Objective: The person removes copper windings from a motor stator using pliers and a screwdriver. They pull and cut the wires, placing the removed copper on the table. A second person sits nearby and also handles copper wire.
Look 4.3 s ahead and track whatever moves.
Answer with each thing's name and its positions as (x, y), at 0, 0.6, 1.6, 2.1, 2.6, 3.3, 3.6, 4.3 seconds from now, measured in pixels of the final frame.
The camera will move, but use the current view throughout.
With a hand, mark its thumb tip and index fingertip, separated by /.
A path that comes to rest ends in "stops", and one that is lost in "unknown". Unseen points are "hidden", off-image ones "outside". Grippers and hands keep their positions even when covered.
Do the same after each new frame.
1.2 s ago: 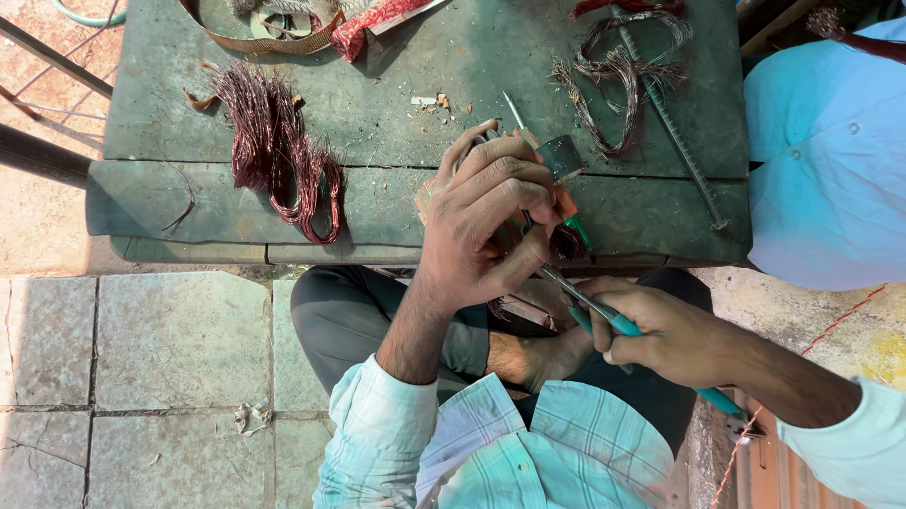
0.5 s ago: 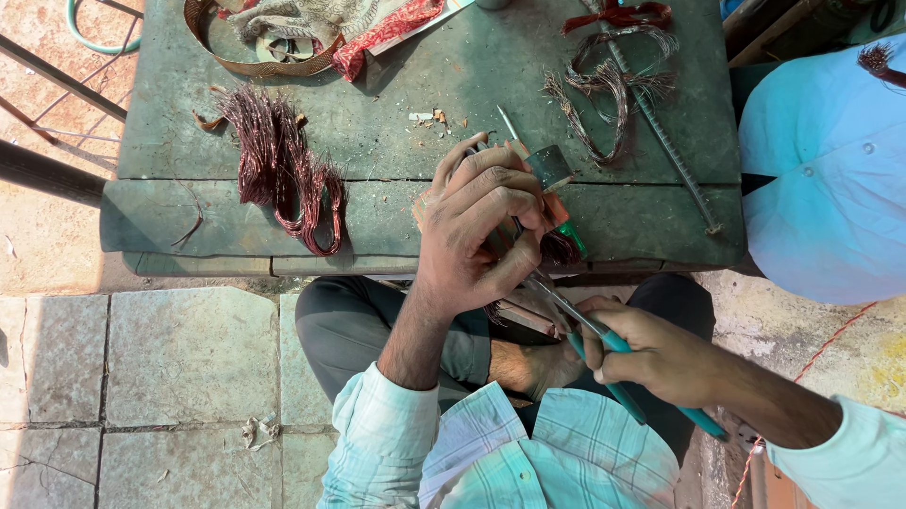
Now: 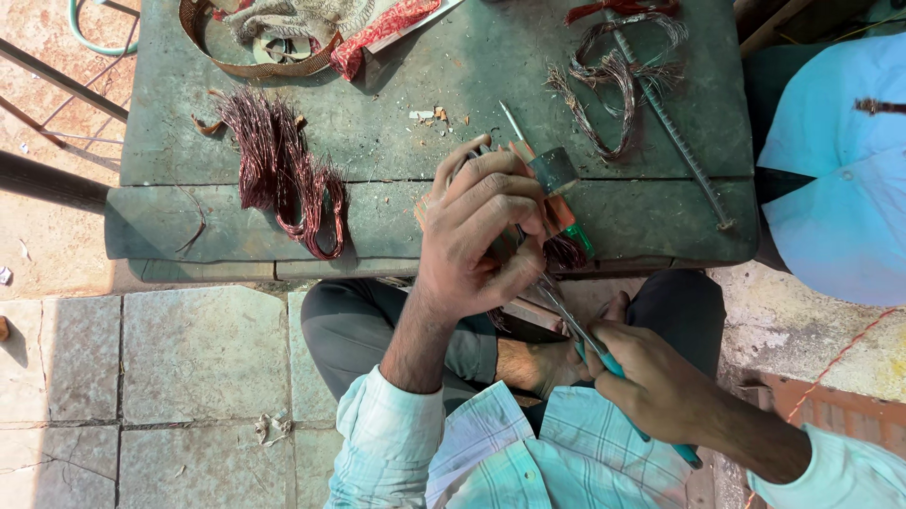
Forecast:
finned motor stator: (498, 209) (496, 208) (494, 205) (492, 208) (489, 209) (491, 210) (492, 212) (490, 188)
left hand: (532, 240)/(528, 227) (535, 244)/(531, 228) (531, 241)/(530, 223) (532, 240)/(527, 225) (530, 241)/(526, 229) (528, 242)/(525, 230) (529, 248)/(527, 229) (542, 191)/(530, 184)
right hand: (600, 380)/(592, 369) (563, 363)/(556, 354) (582, 394)/(527, 339) (587, 382)/(533, 327) (582, 379)/(564, 368) (575, 357)/(582, 392) (567, 388)/(556, 390) (561, 331)/(553, 324)

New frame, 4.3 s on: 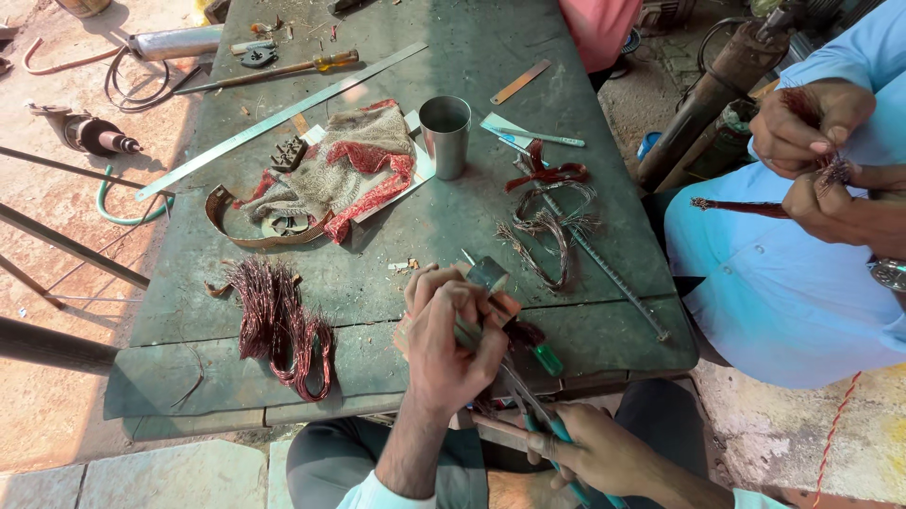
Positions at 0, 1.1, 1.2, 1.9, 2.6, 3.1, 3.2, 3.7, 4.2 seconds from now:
left hand: (489, 320)/(475, 317) (526, 465)/(516, 451) (524, 462)/(508, 450) (564, 503)/(546, 469) (485, 386)/(469, 358) (478, 387)/(465, 371) (477, 385)/(466, 369) (473, 387)/(458, 352) (475, 379)/(457, 347)
right hand: (535, 442)/(530, 436) (526, 436)/(507, 428) (532, 430)/(514, 423) (562, 461)/(531, 442) (556, 447)/(529, 426) (553, 428)/(536, 420) (549, 421)/(532, 408) (536, 412)/(518, 405) (538, 414)/(527, 407)

